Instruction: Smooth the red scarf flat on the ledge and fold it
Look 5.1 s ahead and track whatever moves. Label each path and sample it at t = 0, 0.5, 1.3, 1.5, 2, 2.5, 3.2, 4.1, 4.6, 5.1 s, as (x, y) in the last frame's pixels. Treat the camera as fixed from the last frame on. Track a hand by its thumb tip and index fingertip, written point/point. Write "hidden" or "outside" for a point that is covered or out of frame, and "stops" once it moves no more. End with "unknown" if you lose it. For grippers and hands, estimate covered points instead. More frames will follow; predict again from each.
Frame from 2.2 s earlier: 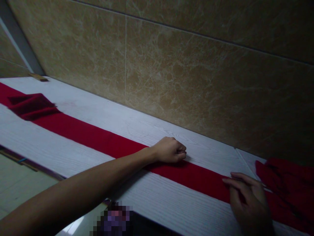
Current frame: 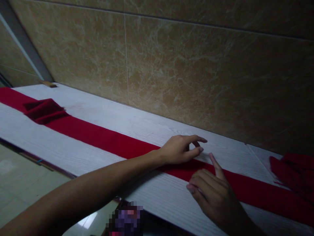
left hand: (202, 151)/(207, 144) (203, 140)/(203, 137) (207, 142)/(202, 140) (206, 141)/(202, 141) (207, 143)/(203, 141) (208, 142)/(202, 141) (207, 140)/(207, 140) (205, 138)/(206, 144) (201, 135)/(201, 144) (200, 135)/(202, 144)
right hand: (189, 182)/(191, 191) (174, 164)/(174, 171) (182, 166)/(179, 174) (181, 165)/(178, 172) (181, 165)/(179, 173) (181, 165)/(180, 174) (182, 165)/(177, 171) (182, 165)/(176, 173) (179, 166)/(175, 174) (176, 169)/(174, 177)

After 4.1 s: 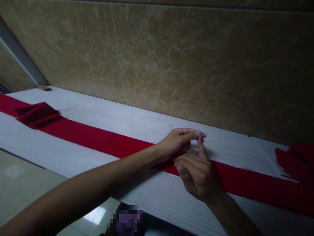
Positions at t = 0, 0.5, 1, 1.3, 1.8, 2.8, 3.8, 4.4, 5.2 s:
left hand: (204, 133)/(206, 140) (201, 130)/(201, 140) (199, 130)/(202, 140) (196, 129)/(201, 140) (195, 128)/(198, 141) (195, 127)/(198, 140) (205, 134)/(206, 139) stops
right hand: (180, 163)/(175, 172) (178, 165)/(174, 174) (175, 169)/(173, 176) (171, 169)/(173, 177) (171, 169)/(173, 177) (171, 168)/(172, 178) (181, 164)/(175, 171) stops

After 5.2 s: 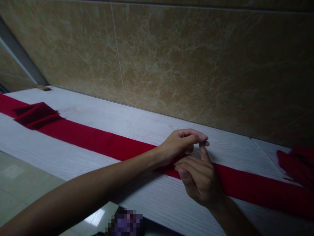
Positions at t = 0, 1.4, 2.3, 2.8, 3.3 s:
left hand: (207, 137)/(207, 141) (197, 151)/(199, 152) (197, 156)/(197, 147) (209, 156)/(205, 143) (184, 148)/(185, 137)
right hand: (182, 167)/(177, 176) (206, 150)/(199, 161) (200, 150)/(196, 154) (208, 148)/(203, 153) (188, 154)/(184, 147)

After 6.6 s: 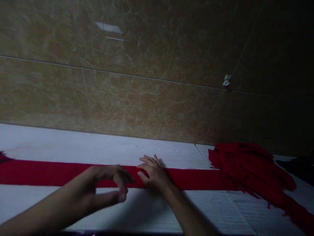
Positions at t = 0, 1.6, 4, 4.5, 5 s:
long red fringed scarf: (83, 172) (57, 182) hidden hidden (58, 188)
left hand: (125, 193)/(122, 193) (109, 170)/(115, 157) unknown
right hand: (138, 173)/(135, 169) (197, 164)/(204, 179) unknown

